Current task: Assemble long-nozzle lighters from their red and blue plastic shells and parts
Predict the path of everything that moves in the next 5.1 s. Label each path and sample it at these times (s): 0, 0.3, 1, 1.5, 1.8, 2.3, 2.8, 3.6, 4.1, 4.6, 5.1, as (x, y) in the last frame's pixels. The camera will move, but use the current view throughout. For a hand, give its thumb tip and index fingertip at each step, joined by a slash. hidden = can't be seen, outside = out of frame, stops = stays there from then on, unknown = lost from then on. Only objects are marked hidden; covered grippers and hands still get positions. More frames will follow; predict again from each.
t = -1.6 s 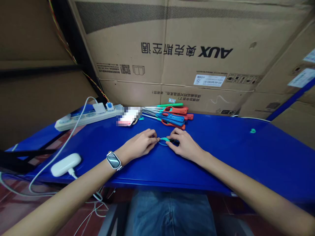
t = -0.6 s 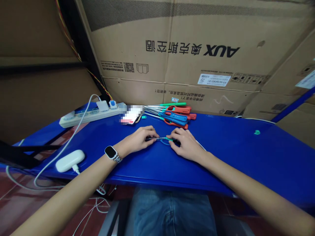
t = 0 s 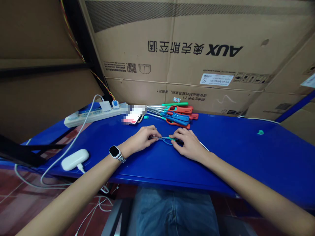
blue plastic shell half: (179, 117) (179, 117) (179, 117) (179, 117) (179, 117) (179, 117) (179, 117) (172, 116) (175, 118) (172, 137) (173, 140)
left hand: (160, 138)/(162, 138) (160, 139)/(161, 142) (160, 137)/(162, 139) (160, 136)/(161, 139) (160, 136)/(163, 137) (159, 138)/(162, 142) (163, 139)/(163, 142) (161, 137)/(163, 135) (156, 134)/(159, 128) (153, 135)/(159, 130) (160, 141)/(163, 136)
right hand: (172, 141)/(169, 139) (172, 141)/(169, 139) (172, 141)/(169, 139) (172, 141)/(170, 139) (173, 141)/(170, 138) (173, 141)/(170, 138) (173, 138)/(170, 136) (173, 117)/(172, 112) (178, 122)/(173, 116) (173, 142)/(173, 136) (173, 145)/(170, 138)

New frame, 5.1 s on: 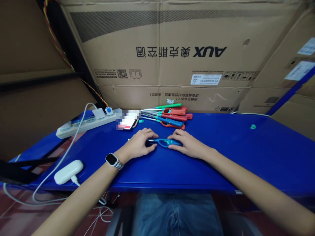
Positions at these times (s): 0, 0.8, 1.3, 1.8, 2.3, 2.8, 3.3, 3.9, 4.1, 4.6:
blue long-nozzle lighter body: (164, 144) (165, 144) (165, 143) (165, 144) (163, 143) (162, 142) (161, 133) (149, 133) (150, 129) (158, 128)
blue plastic shell half: (169, 142) (170, 141) (170, 141) (170, 142) (167, 141) (164, 141) (164, 137) (151, 140) (153, 137) (162, 128)
left hand: (156, 144)/(158, 139) (156, 142)/(155, 141) (159, 142)/(158, 141) (161, 144)/(160, 141) (159, 144)/(157, 142) (160, 144)/(158, 142) (163, 121)/(165, 127) (148, 109)/(150, 119) (145, 109)/(150, 118) (157, 124)/(159, 122)
right hand: (169, 147)/(166, 141) (172, 145)/(171, 141) (172, 144)/(171, 140) (171, 147)/(175, 142) (171, 145)/(171, 145) (168, 146)/(171, 143) (165, 133)/(166, 142) (150, 132)/(155, 142) (150, 132)/(152, 140) (168, 136)/(166, 136)

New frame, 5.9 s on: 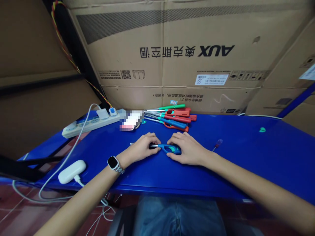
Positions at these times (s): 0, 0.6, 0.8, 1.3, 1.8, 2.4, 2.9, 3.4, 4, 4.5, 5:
blue plastic shell half: (171, 148) (168, 141) (168, 141) (168, 142) (167, 142) (167, 142) (167, 141) (171, 144) (168, 149) (171, 149) (172, 148)
left hand: (161, 148)/(160, 148) (159, 148)/(160, 148) (158, 148)/(162, 148) (158, 148)/(162, 151) (158, 147)/(163, 147) (158, 148)/(161, 151) (160, 148)/(161, 151) (159, 148)/(160, 138) (157, 151)/(161, 135) (161, 150)/(164, 145) (160, 148)/(162, 146)
right hand: (169, 155)/(169, 147) (171, 147)/(168, 139) (170, 148)/(168, 140) (169, 149)/(167, 141) (169, 149)/(167, 142) (169, 149)/(167, 142) (170, 148)/(167, 141) (171, 151)/(168, 143) (168, 156)/(165, 147) (168, 156)/(164, 143) (173, 155)/(178, 149)

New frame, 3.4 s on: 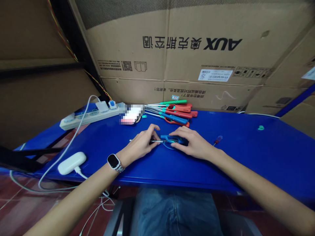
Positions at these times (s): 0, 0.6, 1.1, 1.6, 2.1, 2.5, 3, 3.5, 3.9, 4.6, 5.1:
blue long-nozzle lighter body: (167, 144) (166, 144) (167, 145) (168, 143) (169, 134) (160, 125) (138, 128) (152, 125) (158, 131) (157, 132) (155, 132)
blue plastic shell half: (172, 138) (169, 143) (171, 144) (173, 142) (174, 134) (164, 131) (133, 137) (151, 126) (156, 132) stops
small green nozzle collar: (145, 117) (145, 117) (145, 117) (145, 117) (145, 117) (145, 117) (158, 115) (175, 114) (194, 116) (192, 119) (190, 123)
left hand: (159, 142)/(161, 132) (158, 144)/(162, 130) (162, 144)/(164, 140) (161, 142)/(163, 140) (158, 130)/(157, 125) (159, 110)/(162, 117) (151, 116)/(147, 121) (156, 127)/(154, 130) (160, 133)/(157, 135) stops
right hand: (172, 145)/(169, 137) (169, 150)/(166, 141) (169, 150)/(165, 137) (174, 149)/(179, 144) (175, 139)/(175, 141) (161, 127)/(159, 132) (145, 118)/(145, 117) (174, 111)/(172, 112) (193, 113)/(194, 116) (188, 119)/(191, 120) (187, 121)/(192, 123)

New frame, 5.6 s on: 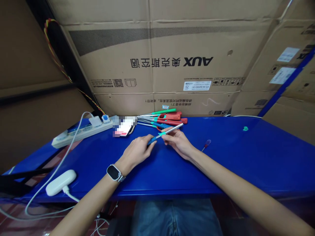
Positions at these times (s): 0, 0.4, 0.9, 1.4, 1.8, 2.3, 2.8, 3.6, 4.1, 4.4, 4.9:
blue long-nozzle lighter body: (153, 140) (153, 142) (152, 143) (155, 145) (158, 142) (162, 139) (168, 131) (154, 148) (157, 148) stops
blue plastic shell half: (151, 141) (151, 143) (149, 143) (151, 146) (149, 143) (152, 141) (162, 135) (157, 148) (174, 145) stops
small green nozzle collar: (162, 134) (158, 140) (155, 141) (157, 143) (162, 138) (167, 133) (174, 122) hidden hidden hidden hidden
small screwdriver with purple-red handle: (205, 146) (205, 146) (205, 146) (205, 146) (205, 146) (205, 146) (205, 146) (205, 146) (205, 146) (200, 152) (184, 137)
left hand: (156, 142)/(154, 144) (156, 144)/(155, 145) (155, 143)/(156, 136) (159, 146)/(157, 145) (158, 149)/(158, 142) (157, 146)/(155, 147) (166, 141)/(168, 137) (155, 129)/(152, 136) (175, 138)/(173, 140) (187, 143)/(183, 143) (178, 126)/(177, 132)
right hand: (161, 138)/(162, 133) (159, 136)/(163, 138) (154, 139)/(162, 139) (157, 138)/(163, 141) (164, 134)/(168, 142) (166, 126)/(175, 141) (160, 133)/(160, 132) (154, 153)/(153, 143) (190, 137)/(187, 132) (201, 144)/(200, 136) (180, 136)/(181, 133)

